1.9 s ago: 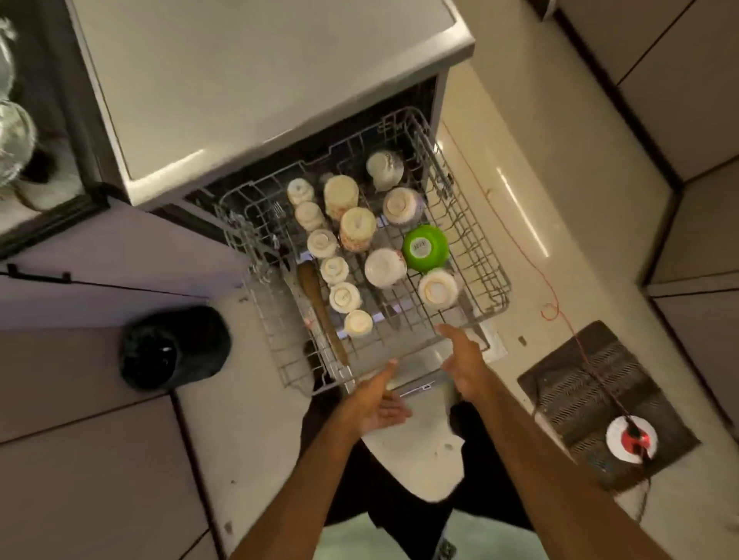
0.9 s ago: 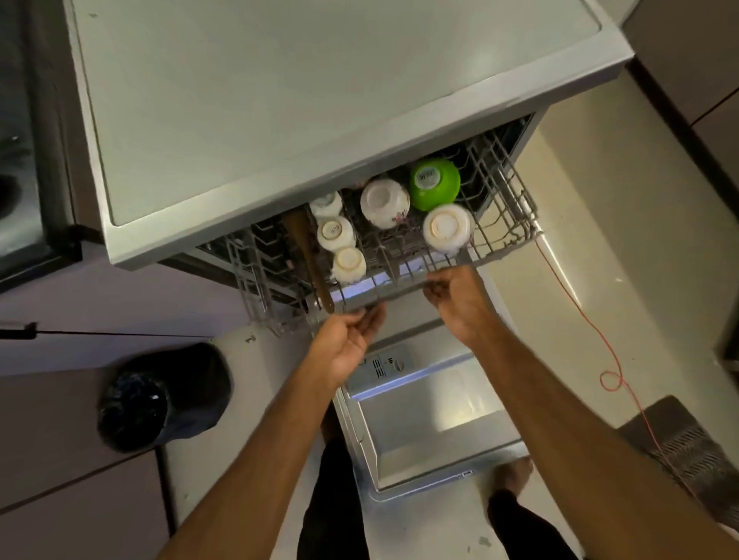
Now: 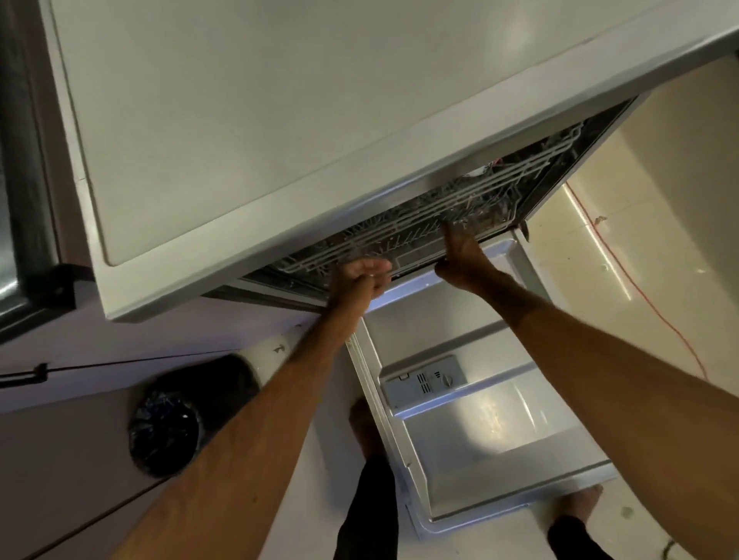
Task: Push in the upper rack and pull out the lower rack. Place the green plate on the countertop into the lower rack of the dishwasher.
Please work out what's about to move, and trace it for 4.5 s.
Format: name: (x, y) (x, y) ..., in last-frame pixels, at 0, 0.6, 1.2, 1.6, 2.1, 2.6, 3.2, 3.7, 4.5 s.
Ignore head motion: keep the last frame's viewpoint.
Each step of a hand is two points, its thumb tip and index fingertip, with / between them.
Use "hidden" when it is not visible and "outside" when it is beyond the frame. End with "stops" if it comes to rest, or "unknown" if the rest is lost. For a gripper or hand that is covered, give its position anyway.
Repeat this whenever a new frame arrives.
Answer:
lower dishwasher wire rack: (416, 239) (433, 266) (479, 354) (476, 355) stops
left hand: (379, 282)/(390, 269) (429, 342)/(418, 311) (520, 538)/(512, 475) (525, 536)/(519, 482) outside outside unknown
right hand: (442, 261)/(440, 224) (451, 321)/(447, 301) (555, 497)/(526, 476) (551, 508)/(534, 492) outside outside unknown

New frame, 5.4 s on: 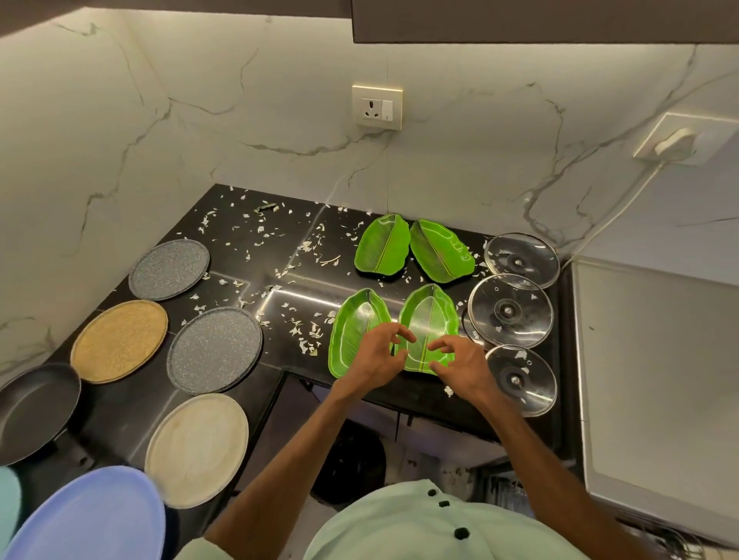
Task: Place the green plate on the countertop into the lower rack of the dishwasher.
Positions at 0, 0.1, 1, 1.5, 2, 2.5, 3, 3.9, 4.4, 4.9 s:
green leaf-shaped plate: (428, 326) (428, 326) (426, 322) (444, 320) (543, 401) outside outside outside outside outside
green leaf-shaped plate: (358, 329) (358, 329) (360, 332) (369, 322) (467, 366) outside outside outside outside outside
left hand: (402, 352)/(412, 341) (394, 349)/(405, 342) (377, 377)/(377, 365) (348, 328)/(350, 321) (445, 392)/(445, 380) outside outside outside outside outside
right hand: (432, 367)/(431, 350) (435, 365)/(434, 351) (446, 337)/(447, 335) (473, 322)/(480, 319) (580, 430)/(591, 417) outside outside outside outside outside

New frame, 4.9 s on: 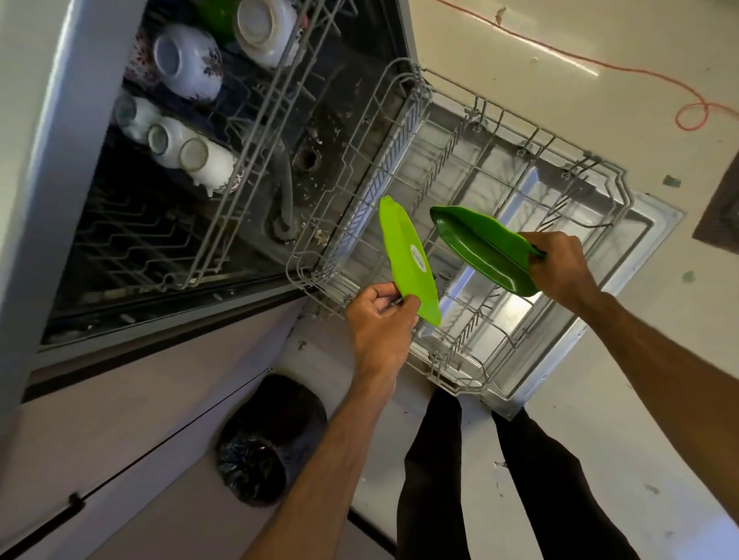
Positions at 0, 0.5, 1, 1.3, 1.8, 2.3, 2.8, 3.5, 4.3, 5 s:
green leaf-shaped plate: (485, 249) (502, 247) (470, 268) (469, 273) (482, 284) stops
green leaf-shaped plate: (410, 260) (402, 265) (411, 270) (412, 269) (509, 180) (501, 242) (484, 253) (487, 258) (477, 263) (492, 325)
left hand: (415, 301)/(407, 293) (406, 306)/(398, 299) (413, 310)/(405, 301) (413, 308)/(405, 299) (509, 265)/(508, 249) (479, 317)/(486, 273) (460, 338)/(478, 283) (462, 337)/(474, 283) (448, 336)/(453, 279) outside
right hand: (541, 258)/(511, 246) (542, 262)/(528, 251) (511, 294)/(497, 267) (506, 314)/(502, 281) (515, 221)/(507, 223) (552, 264)/(529, 248) (518, 271)/(520, 259) (506, 270)/(510, 261) (506, 294)/(512, 278) outside

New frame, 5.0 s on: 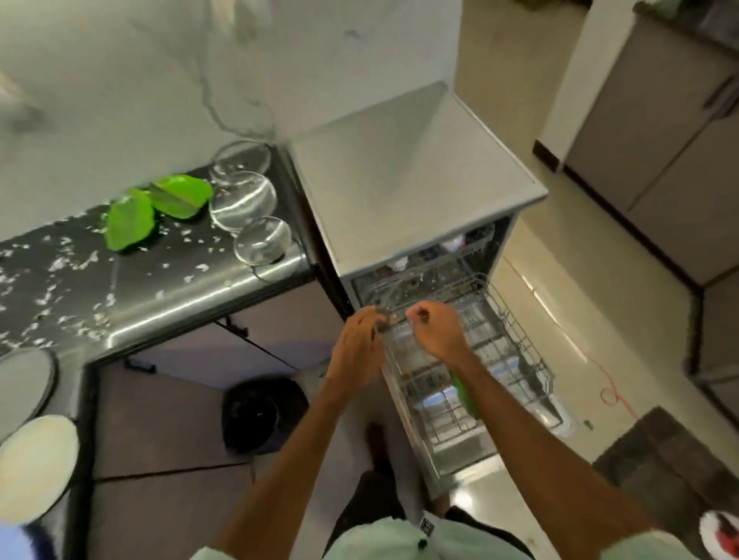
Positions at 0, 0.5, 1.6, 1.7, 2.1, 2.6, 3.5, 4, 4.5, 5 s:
green leaf-shaped plate: (180, 195) (180, 195) (180, 195) (180, 195) (175, 190) (135, 177) (115, 174) (123, 199) (244, 290) (460, 352)
green leaf-shaped plate: (129, 219) (129, 219) (129, 219) (129, 219) (129, 219) (126, 216) (68, 213) (88, 231) (221, 285) (407, 329)
left hand: (373, 338)/(384, 327) (225, 325)/(233, 305) (97, 271)/(103, 265) (91, 269)/(100, 264) (87, 265)/(94, 260) (138, 234)/(132, 229) (62, 215)/(53, 219) (58, 228)/(43, 229) (192, 290)/(181, 291) (398, 334)/(389, 333)
right hand: (414, 315)/(408, 320) (292, 290)/(283, 296) (160, 225)/(182, 228) (165, 219)/(185, 224) (174, 210)/(185, 219) (140, 193)/(139, 193) (149, 196)/(140, 177) (156, 196)/(162, 204) (301, 289)/(317, 297) (459, 397)/(473, 393)

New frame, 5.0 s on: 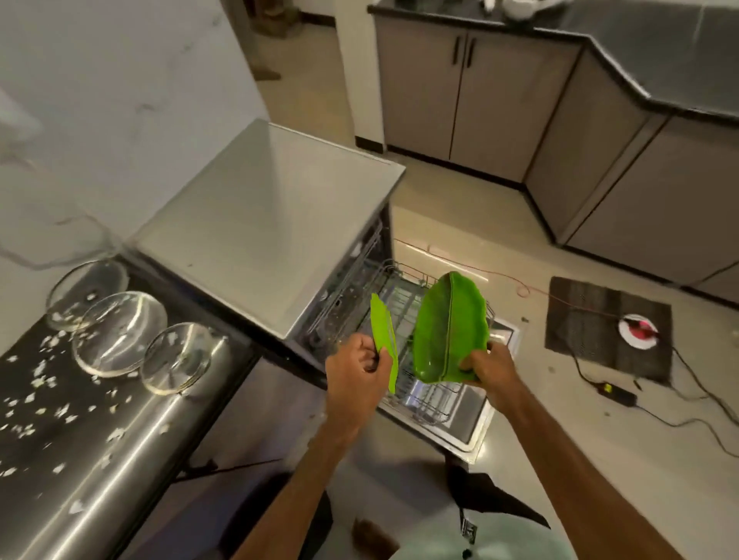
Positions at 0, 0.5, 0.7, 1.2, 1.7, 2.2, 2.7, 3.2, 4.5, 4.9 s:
green leaf-shaped plate: (449, 328) (470, 297) (450, 302) (438, 330) (438, 332) (442, 337) stops
green leaf-shaped plate: (385, 342) (419, 298) (412, 305) (408, 303) (410, 299) (422, 297) (451, 294) (445, 318) (441, 332) (441, 332)
left hand: (383, 351)/(377, 356) (420, 309)/(421, 306) (413, 314)/(413, 311) (408, 311)/(409, 307) (410, 308)/(410, 304) (424, 310)/(423, 308) (442, 333)/(443, 323) (428, 348)/(432, 327) (414, 352)/(415, 334) (382, 360)/(386, 353)
right hand: (461, 365)/(466, 354) (487, 324)/(478, 314) (471, 323)/(462, 312) (462, 342)/(452, 331) (456, 340)/(449, 333) (446, 325)/(450, 323) (468, 307)/(460, 302) (466, 325)/(457, 317) (444, 358)/(437, 345) (405, 345)/(399, 348)

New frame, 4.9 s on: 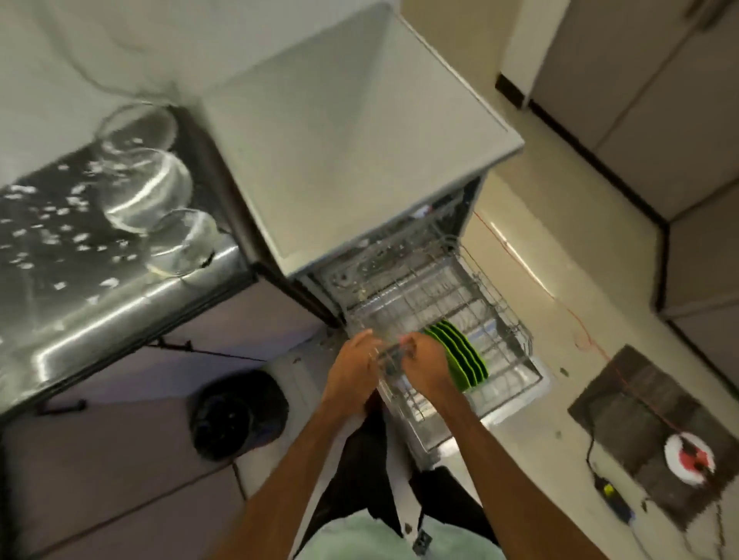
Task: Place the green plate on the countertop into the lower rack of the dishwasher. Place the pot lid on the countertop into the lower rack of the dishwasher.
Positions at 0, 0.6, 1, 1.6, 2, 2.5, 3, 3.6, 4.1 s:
small glass pot lid: (181, 242) (181, 242) (181, 242) (191, 243) (107, 231) (30, 244) (9, 272) (165, 357) (360, 370)
large glass pot lid: (144, 189) (144, 189) (144, 189) (144, 189) (144, 189) (145, 190) (117, 217) (247, 378) (450, 415)
left hand: (374, 356)/(382, 350) (83, 378)/(92, 361) (15, 349)/(31, 339) (91, 264)/(94, 261) (70, 227)/(80, 239) outside/(0, 256) outside (131, 351)/(134, 352) (342, 349)/(333, 353)
right hand: (407, 352)/(400, 352) (160, 326)/(140, 328) (152, 279)/(148, 269) (198, 229)/(199, 228) (98, 201)/(105, 202) (177, 184)/(181, 183) (135, 217)/(155, 194) (279, 390)/(295, 375) (470, 432)/(467, 432)

